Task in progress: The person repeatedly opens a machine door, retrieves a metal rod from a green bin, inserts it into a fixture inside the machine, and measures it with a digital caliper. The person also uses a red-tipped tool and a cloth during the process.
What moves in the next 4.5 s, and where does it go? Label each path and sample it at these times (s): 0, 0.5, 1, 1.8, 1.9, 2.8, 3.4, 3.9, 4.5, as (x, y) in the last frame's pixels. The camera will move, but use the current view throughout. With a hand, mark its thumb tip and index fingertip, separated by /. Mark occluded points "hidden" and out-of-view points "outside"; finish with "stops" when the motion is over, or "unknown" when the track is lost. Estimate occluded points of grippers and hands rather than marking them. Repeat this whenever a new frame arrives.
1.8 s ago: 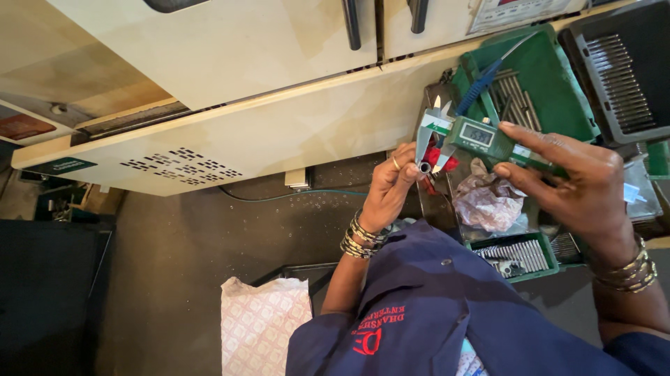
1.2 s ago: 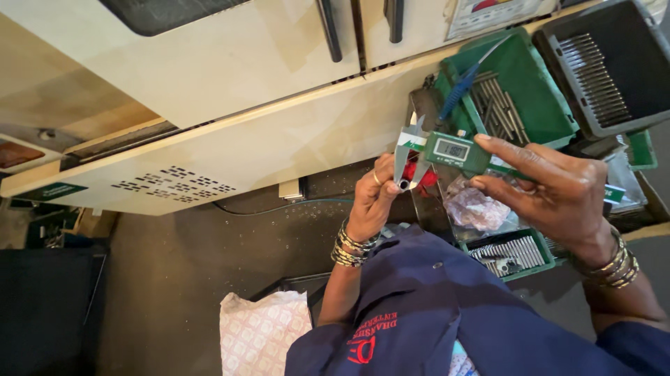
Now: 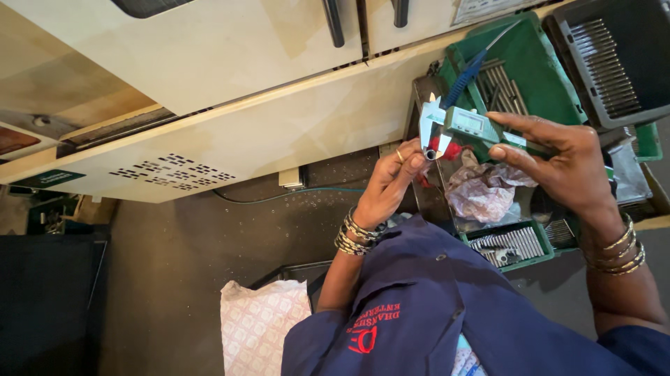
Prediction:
green digital caliper: (476, 128) (477, 128) (479, 127) (479, 127) (479, 128) (478, 131) outside (584, 194) (555, 176)
sliding machine door with window: (215, 52) (215, 52) (215, 52) (215, 52) (215, 52) (215, 52) (215, 52) (215, 52) outside
shiny metal rod: (430, 155) (429, 153) (427, 157) (424, 154) (423, 154) (424, 157) (293, 153) (253, 86) outside
left hand: (419, 159)/(442, 151) (421, 154)/(445, 147) (419, 161)/(438, 154) (416, 158)/(433, 155) (418, 156)/(434, 156) (419, 161)/(437, 156) (311, 139)/(316, 141) (245, 55)/(264, 51) outside
right hand: (495, 155)/(496, 115) (495, 154)/(493, 118) (491, 156)/(498, 113) (496, 157)/(500, 113) (497, 157)/(498, 114) (494, 159)/(500, 115) (656, 143)/(668, 128) (565, 198)/(590, 200) (537, 178)/(558, 184)

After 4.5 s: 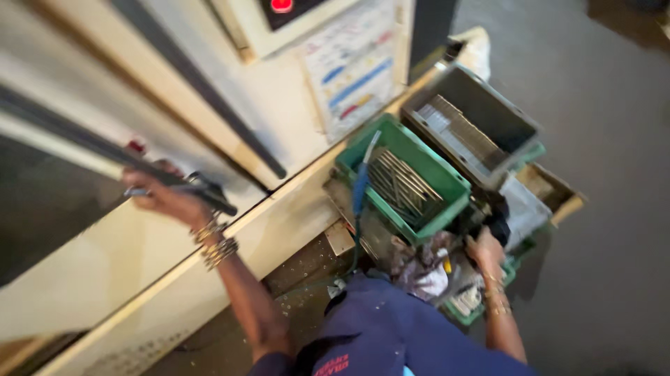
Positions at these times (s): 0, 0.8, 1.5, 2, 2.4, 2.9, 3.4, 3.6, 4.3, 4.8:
sliding machine door with window: (99, 214) outside outside outside outside outside outside outside outside outside
shiny metal rod: (162, 190) (107, 210) (1, 285) outside outside outside outside stops
shiny metal rod: hidden hidden hidden hidden hidden (0, 122) outside (4, 115) (10, 116) (14, 112)
left hand: (125, 176)/(137, 150) (80, 194)/(85, 171) outside outside outside outside outside outside outside outside
right hand: (463, 233)/(482, 230) (435, 183)/(438, 176) (363, 220)/(368, 210) (260, 283)/(257, 274) (154, 228)/(154, 218) outside/(12, 111) outside outside (4, 94)/(16, 94) outside/(12, 96)

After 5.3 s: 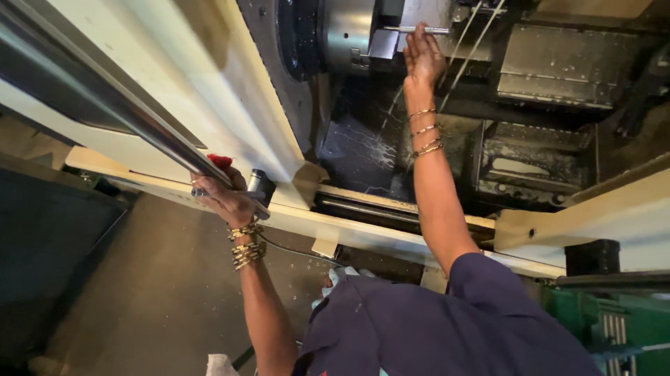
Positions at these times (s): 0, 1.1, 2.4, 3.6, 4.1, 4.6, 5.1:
sliding machine door with window: (131, 104) (130, 103) (198, 136) (387, 137) (381, 135) (360, 189) (360, 189)
shiny metal rod: (230, 200) (232, 199) (234, 193) (495, 263) (490, 257) (476, 259) (475, 291)
shiny metal rod: (417, 29) (414, 27) (420, 58) hidden hidden hidden hidden
left hand: (199, 181)/(221, 161) (208, 180)/(224, 161) (189, 173)/(228, 162) (493, 245)/(505, 229) (486, 236)/(492, 226) (479, 242)/(487, 213) (471, 279)/(455, 236)
right hand: (419, 11)/(424, 6) (419, 8)/(420, 7) outside outside outside outside outside

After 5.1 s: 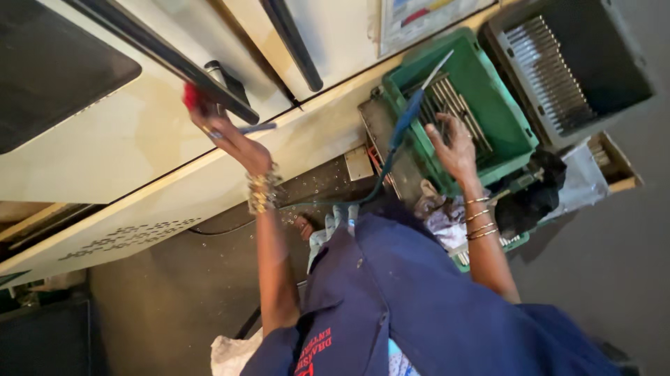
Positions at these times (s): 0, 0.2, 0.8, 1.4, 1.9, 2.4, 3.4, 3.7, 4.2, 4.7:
shiny metal rod: (244, 129) (289, 160) (278, 210) (241, 217) (221, 229) (208, 231) (165, 255) (159, 260) (153, 266) (166, 262)
blue air blow gun: (408, 115) (408, 115) (408, 115) (398, 118) (392, 119) (410, 120) (225, 284) (219, 285) (212, 285) (217, 274)
left hand: (215, 122)/(191, 99) (267, 144)/(275, 129) (302, 193)/(274, 177) (208, 185)/(222, 194) (175, 214)/(200, 188) (174, 217)/(177, 195) (121, 260)/(133, 257) (114, 267)/(130, 266) (104, 271)/(120, 271) (123, 262)/(136, 264)
right hand: (428, 127)/(442, 114) (394, 120)/(431, 92) (388, 126)/(435, 92) (356, 117)/(418, 83) (353, 102)/(400, 83) (391, 90)/(398, 88) (226, 302)/(221, 287) (218, 305)/(215, 288) (208, 306)/(213, 290) (209, 298)/(226, 277)

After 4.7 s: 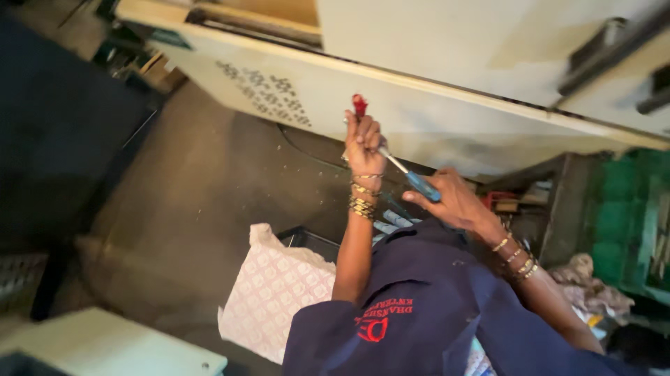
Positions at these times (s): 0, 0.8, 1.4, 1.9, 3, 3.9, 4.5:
shiny metal rod: (372, 142) (398, 158) (547, 190) outside outside hidden hidden
blue air blow gun: (422, 186) outside (644, 200) stops
left hand: (343, 113)/(355, 124) (384, 125)/(395, 116) (568, 165)/(573, 164) (637, 209)/(623, 184) (582, 198)/(581, 192) (506, 189)/(504, 177) (369, 258)/(359, 246)
right hand: (405, 198)/(419, 194) outside (614, 206)/(649, 192) outside outside (639, 259)/(656, 266) (663, 255)/(663, 280)

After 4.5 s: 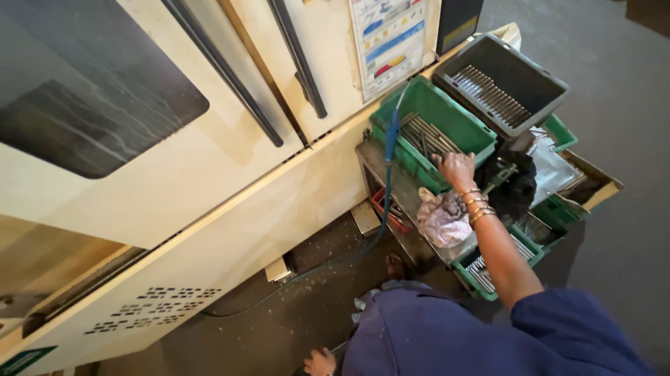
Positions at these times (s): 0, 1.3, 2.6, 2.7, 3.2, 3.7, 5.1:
sliding machine door with window: (136, 120) (136, 120) (80, 133) (74, 149) (3, 201) (49, 231) outside
shiny metal rod: hidden hidden hidden hidden hidden (129, 54) (211, 97)
left hand: (323, 335)/(309, 335) (256, 112)/(215, 98) (146, 110)/(108, 115) (132, 118)/(97, 124) (47, 149)/(7, 171) outside (53, 181)/(23, 190)
right hand: (425, 148)/(444, 158) (432, 159)/(433, 159) (444, 153)/(448, 156) (443, 158)/(448, 159) (431, 159)/(441, 161) (399, 104)/(409, 99) (199, 102)/(202, 114)

